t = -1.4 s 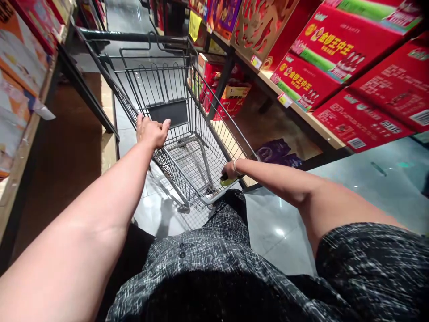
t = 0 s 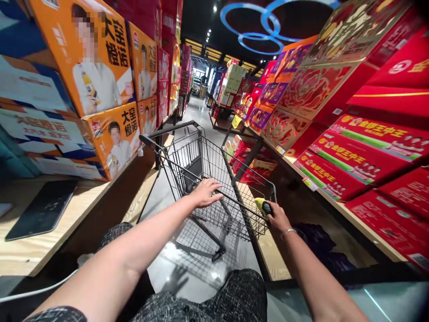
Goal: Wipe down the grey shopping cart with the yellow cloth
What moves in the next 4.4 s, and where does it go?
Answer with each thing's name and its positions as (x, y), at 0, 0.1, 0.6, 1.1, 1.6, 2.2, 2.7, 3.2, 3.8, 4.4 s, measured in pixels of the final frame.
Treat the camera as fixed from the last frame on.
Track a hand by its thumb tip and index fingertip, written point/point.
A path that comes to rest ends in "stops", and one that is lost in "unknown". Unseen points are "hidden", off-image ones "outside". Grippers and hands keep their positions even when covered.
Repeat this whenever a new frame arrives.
grey wire shopping cart: (213, 183) (210, 181) (196, 180) (172, 177) (171, 175) (196, 178) (205, 179) (209, 179) (205, 177) (203, 173)
yellow cloth: (262, 207) (264, 199) (205, 180) (165, 188) (129, 200) (161, 198) (177, 200) (175, 184) (214, 182) (189, 200)
left hand: (221, 194)/(221, 185) (204, 187)/(205, 175) (148, 182)/(149, 181) (115, 191)/(130, 167) (107, 193)/(134, 178) (135, 183)/(144, 177) (150, 195)/(149, 175) (169, 196)/(176, 172) (172, 192)/(173, 179) (170, 191)/(173, 178)
right hand: (269, 214)/(264, 202) (268, 205)/(265, 195) (210, 187)/(207, 175) (172, 199)/(171, 182) (137, 202)/(122, 198) (170, 198)/(161, 194) (185, 200)/(178, 198) (187, 194)/(176, 180) (220, 192)/(217, 179) (189, 208)/(182, 207)

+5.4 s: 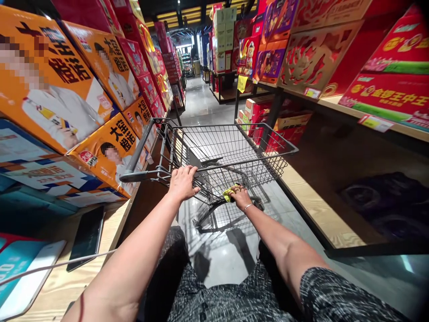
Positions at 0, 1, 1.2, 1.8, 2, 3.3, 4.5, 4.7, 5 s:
yellow cloth: (231, 192) (256, 158) (243, 162) (242, 197) (240, 182) (252, 179) (286, 171) (287, 177) (277, 183)
left hand: (199, 187)/(198, 168) (200, 186)/(196, 168) (209, 186)/(209, 167) (204, 177)/(209, 168) (203, 175)/(208, 166) (199, 175)/(204, 167) (204, 176)/(204, 161) (203, 175)/(204, 160) (202, 170)/(200, 153)
right hand: (232, 195)/(225, 194) (265, 164)/(259, 157) (251, 168)/(246, 160) (243, 199)/(238, 199) (246, 186)/(238, 182) (262, 183)/(251, 175) (296, 180)/(287, 171) (298, 186)/(290, 175) (287, 194)/(280, 179)

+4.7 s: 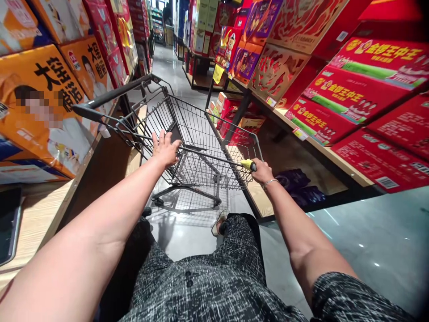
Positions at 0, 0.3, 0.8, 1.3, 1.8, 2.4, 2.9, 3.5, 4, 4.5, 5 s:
grey wire shopping cart: (193, 143) (192, 142) (196, 134) (195, 136) (197, 144) (197, 149) (199, 153) (206, 158) stops
yellow cloth: (248, 165) (241, 170) (217, 190) (220, 169) (208, 209) (232, 188) (216, 196) (200, 222) (196, 201) (195, 196) (226, 195)
left hand: (177, 158)/(179, 143) (177, 153)/(176, 134) (197, 164)/(203, 150) (193, 161)/(200, 150) (190, 159)/(194, 149) (212, 195)/(214, 185) (202, 178)/(202, 185) (182, 179)/(184, 176) (188, 177)/(188, 177) (181, 178)/(184, 172) (187, 178)/(190, 171)
right hand: (254, 173)/(250, 164) (247, 178)/(243, 167) (216, 196)/(210, 194) (224, 177)/(216, 168) (216, 209)/(209, 205) (245, 192)/(233, 182) (224, 202)/(216, 191) (201, 224)/(195, 224) (200, 207)/(190, 201) (205, 201)/(194, 194) (238, 203)/(228, 190)

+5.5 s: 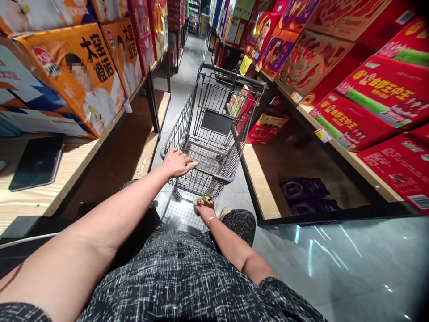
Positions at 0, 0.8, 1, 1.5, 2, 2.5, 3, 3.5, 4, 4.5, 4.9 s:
grey wire shopping cart: (208, 143) (201, 135) (201, 136) (201, 133) (202, 133) (203, 131) (203, 129) (204, 130) (202, 128) (201, 133) (204, 135)
yellow cloth: (210, 184) (188, 193) (196, 172) (230, 138) (184, 175) (198, 163) (187, 181) (202, 157) (221, 138) (185, 144) (229, 136)
left hand: (197, 164)/(191, 164) (193, 165)/(194, 171) (186, 160)/(189, 167) (186, 162)/(182, 169) (173, 153)/(174, 155) (166, 152)/(173, 151) (165, 152)/(172, 151) (181, 151)/(179, 142) (191, 169)/(189, 156) (179, 163)/(175, 153) (172, 159)/(168, 145)

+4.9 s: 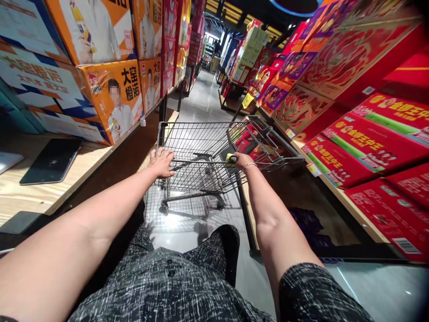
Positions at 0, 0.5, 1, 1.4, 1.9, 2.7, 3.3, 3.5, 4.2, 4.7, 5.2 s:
grey wire shopping cart: (208, 155) (211, 158) (209, 159) (214, 161) (214, 161) (217, 159) (217, 158) (216, 156) stops
yellow cloth: (231, 159) (230, 158) (229, 167) (186, 159) (183, 185) (196, 192) (223, 181) (206, 197) (261, 178) (209, 171) (289, 184)
left hand: (175, 173)/(173, 159) (183, 173)/(184, 154) (181, 175)/(185, 156) (173, 171)/(184, 156) (169, 170)/(184, 156) (187, 172)/(199, 162) (186, 168)/(197, 162) (185, 169)/(197, 162) (185, 165)/(195, 157) (192, 167)/(203, 157) unknown
right hand: (235, 165)/(232, 160) (235, 164)/(234, 156) (235, 178)/(227, 159) (196, 168)/(187, 157) (180, 194)/(177, 193) (195, 197)/(189, 195) (225, 187)/(220, 182) (208, 197)/(204, 196) (267, 189)/(265, 176) (213, 176)/(207, 172) (280, 192)/(287, 181)

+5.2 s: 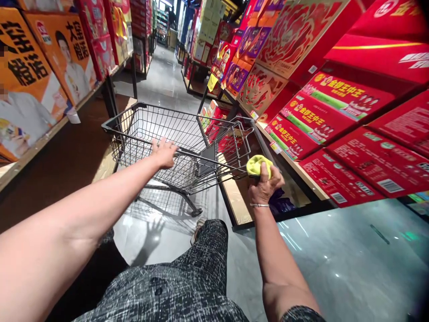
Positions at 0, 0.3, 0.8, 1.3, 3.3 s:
yellow cloth: (258, 167) (206, 180) (210, 184) (270, 182) hidden
right hand: (251, 177)/(256, 165) (210, 188)/(205, 180) (215, 187)/(209, 181) (273, 190)/(277, 176) unknown

